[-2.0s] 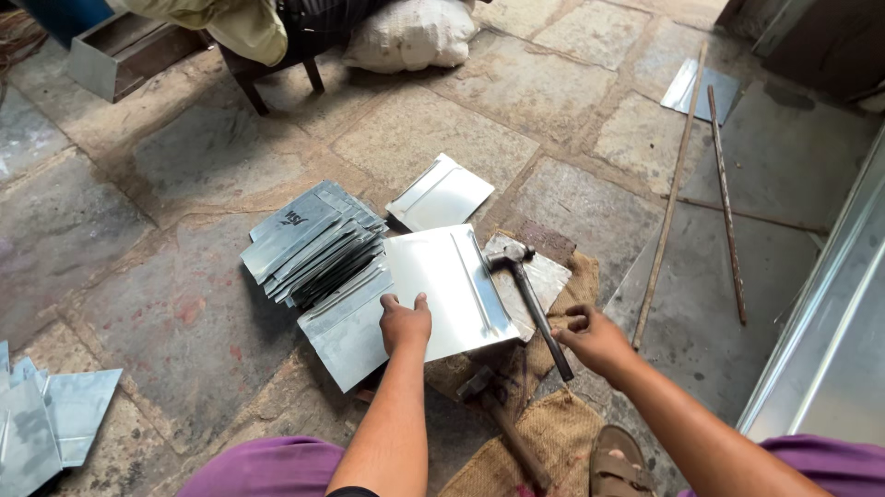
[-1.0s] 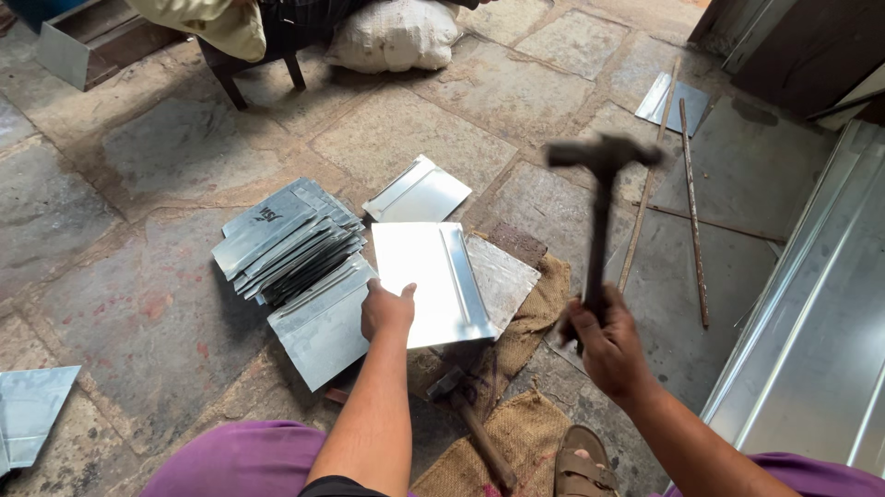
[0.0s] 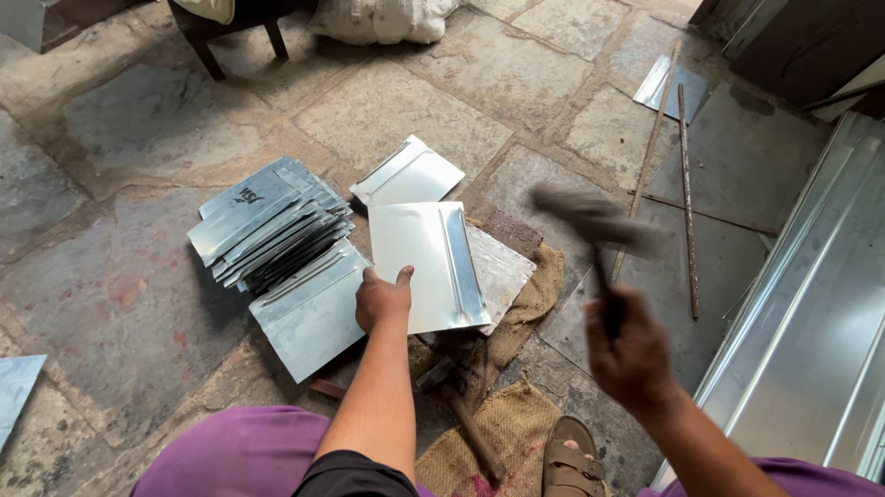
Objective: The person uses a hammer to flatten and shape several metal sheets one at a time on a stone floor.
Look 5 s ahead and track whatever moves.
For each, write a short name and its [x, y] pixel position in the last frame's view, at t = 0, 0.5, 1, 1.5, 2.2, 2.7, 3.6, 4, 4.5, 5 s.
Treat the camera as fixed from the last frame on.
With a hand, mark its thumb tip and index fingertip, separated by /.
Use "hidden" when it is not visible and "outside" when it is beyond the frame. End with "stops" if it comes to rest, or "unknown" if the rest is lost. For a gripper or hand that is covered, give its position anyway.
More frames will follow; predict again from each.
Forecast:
ball-peen hammer: [599, 262] [553, 287] [527, 315] [616, 318] [555, 299] [737, 284] [519, 294] [710, 242] [577, 202] [519, 269]
metal sheet with a folded edge: [427, 266] [430, 267] [429, 269] [436, 273] [439, 277] [440, 284] [442, 286] [444, 297] stops
left hand: [412, 270]/[378, 277] [415, 271]/[383, 281] [416, 270]/[385, 276] [420, 275]/[384, 279] [424, 278]/[389, 284] [423, 282]/[388, 287] [423, 284]/[391, 290] [424, 295]/[388, 291] [425, 297]/[389, 290] [430, 298]/[392, 282]
right hand: [590, 311]/[594, 304] [559, 344]/[560, 341] [549, 357]/[551, 344] [571, 322]/[575, 320] [551, 330]/[557, 313] [612, 284]/[618, 286] [541, 338]/[548, 320] [600, 266]/[602, 268] [570, 269]/[572, 271] [533, 322]/[536, 316]

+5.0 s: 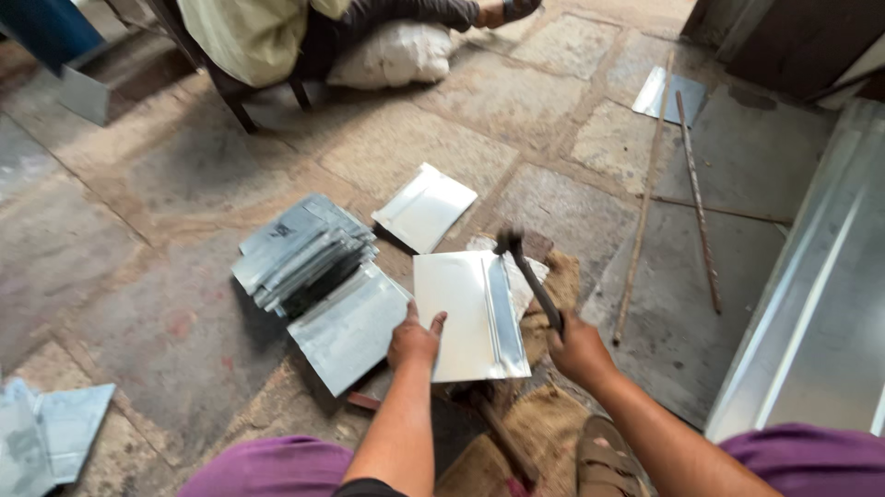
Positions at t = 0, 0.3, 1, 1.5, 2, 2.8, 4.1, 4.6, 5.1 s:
ball-peen hammer: [532, 280] [697, 215] [720, 207] [589, 223] [649, 300] [546, 319] [567, 279] [567, 279] [540, 311]
metal sheet with a folded edge: [467, 315] [468, 321] [469, 324] [461, 312] [446, 289] [450, 286] [457, 287] stops
left hand: [448, 314]/[411, 300] [446, 322]/[413, 306] [454, 329]/[411, 312] [445, 317]/[405, 305] [432, 299]/[393, 291] [437, 297]/[400, 287] [443, 298]/[403, 290] stops
right hand: [550, 332]/[553, 325] [609, 260]/[615, 260] [619, 254]/[626, 253] [575, 285]/[577, 282] [613, 301]/[596, 303] [554, 340]/[558, 341] [562, 307]/[565, 313] [571, 297]/[569, 311] [552, 330]/[558, 359]

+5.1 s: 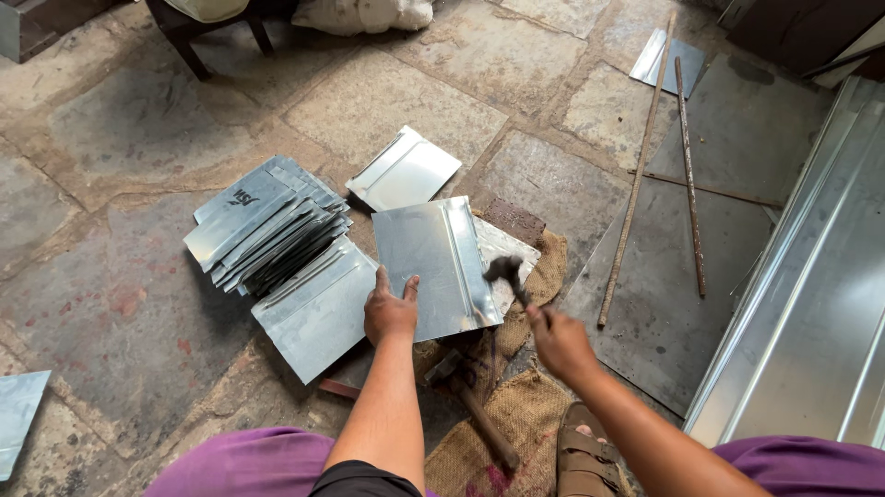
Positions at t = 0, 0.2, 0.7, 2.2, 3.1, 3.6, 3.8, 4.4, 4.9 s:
ball-peen hammer: [519, 290] [589, 222] [532, 254] [578, 276] [533, 240] [518, 275] [570, 191] [569, 183] [532, 227]
right hand: [530, 309]/[535, 337] [589, 257]/[568, 281] [543, 277]/[537, 291] [558, 293]/[543, 281] [545, 269]/[539, 288] [526, 292]/[526, 312] [575, 231]/[560, 248] [575, 228]/[562, 243] [543, 253]/[537, 263]

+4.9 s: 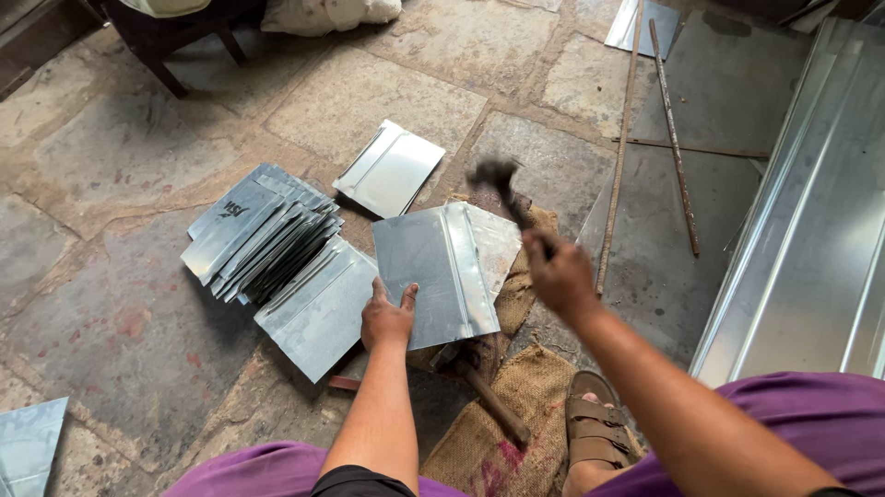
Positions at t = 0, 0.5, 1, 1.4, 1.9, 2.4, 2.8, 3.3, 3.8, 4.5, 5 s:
ball-peen hammer: [516, 210] [503, 248] [502, 261] [556, 170] [536, 164] [502, 224] [506, 244] [530, 210] [549, 155] [529, 201] [538, 170]
metal sheet with a folded edge: [433, 275] [433, 280] [438, 279] [437, 281] [440, 283] [437, 284] [437, 283] [437, 286] stops
left hand: [418, 286]/[373, 280] [419, 290]/[378, 284] [427, 294]/[379, 282] [427, 292]/[377, 282] [428, 295]/[378, 283] [426, 296]/[376, 283] [426, 296]/[376, 283] [428, 297]/[376, 286] [427, 298]/[376, 286] [427, 301]/[375, 288] [426, 305]/[375, 291]
right hand: [529, 235]/[525, 245] [514, 274]/[513, 285] [517, 284]/[521, 283] [554, 214]/[542, 209] [547, 207]/[540, 215] [518, 246]/[517, 253] [520, 272]/[516, 271] [528, 237]/[522, 233] [548, 202]/[543, 190] [524, 230]/[518, 216] [535, 207]/[531, 194]

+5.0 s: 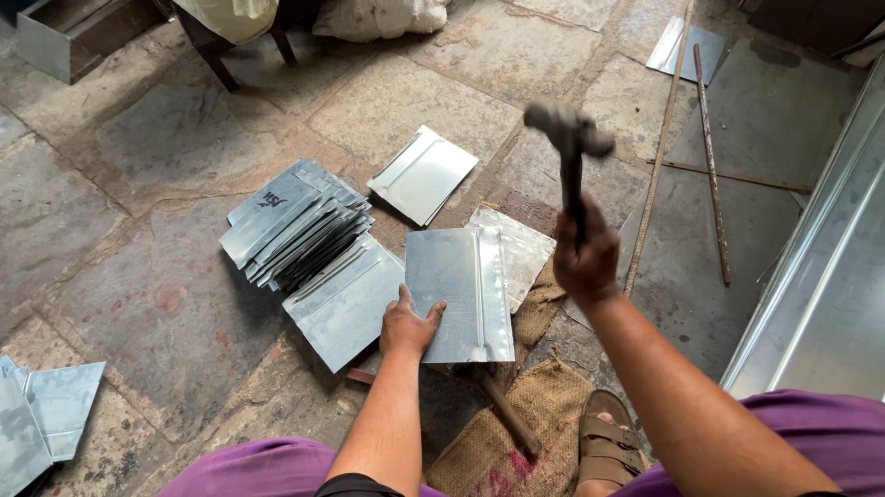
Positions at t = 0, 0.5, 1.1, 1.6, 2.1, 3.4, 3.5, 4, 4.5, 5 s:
ball-peen hammer: [571, 179] [547, 170] [544, 189] [530, 243] [536, 235] [539, 247] [528, 270] [540, 265] [541, 274] [544, 291]
metal sheet with a folded edge: [458, 294] [455, 298] [455, 300] [456, 295] [461, 286] [456, 268] [454, 269] [450, 266] [446, 265] [444, 263]
left hand: [447, 305]/[398, 287] [443, 307]/[395, 287] [445, 307]/[395, 289] [445, 304]/[396, 286] [449, 295]/[400, 282] [446, 277]/[396, 269] [444, 278]/[394, 267] [441, 275]/[392, 268] [436, 276]/[389, 269] [434, 271]/[385, 268]
right hand: [565, 217]/[562, 203] [551, 212]/[550, 202] [547, 229]/[545, 220] [535, 272]/[535, 272] [540, 266]/[537, 266] [543, 281]/[539, 272] [538, 286]/[541, 272] [550, 291]/[554, 281] [550, 306]/[547, 294] [558, 317]/[559, 302]

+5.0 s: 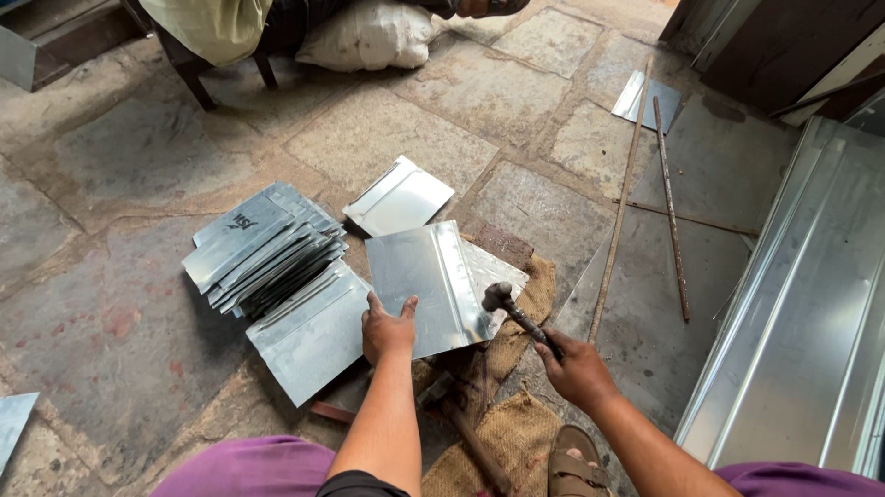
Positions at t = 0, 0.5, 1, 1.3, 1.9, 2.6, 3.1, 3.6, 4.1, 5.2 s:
ball-peen hammer: [524, 322] [533, 310] [601, 261] [690, 216] [704, 225] [641, 224] [617, 211] [604, 222] [596, 228] [594, 275]
metal sheet with a folded edge: [426, 290] [423, 286] [432, 274] [472, 217] [454, 296] stops
left hand: [416, 298]/[367, 292] [410, 295]/[362, 292] [398, 268]/[397, 281] [433, 249]/[431, 255] [408, 302]/[392, 294] [401, 226]/[400, 237] [469, 266]/[466, 284] [476, 339]/[470, 352] [492, 376]/[487, 387] [423, 247]/[416, 254]
right hand: [538, 348]/[539, 333] [542, 344]/[539, 329] [589, 271]/[586, 280] [663, 225]/[658, 244] [678, 230]/[673, 249] [624, 237]/[622, 254] [599, 226]/[598, 247] [589, 238]/[588, 259] [579, 245]/[579, 262] [575, 284]/[575, 288]

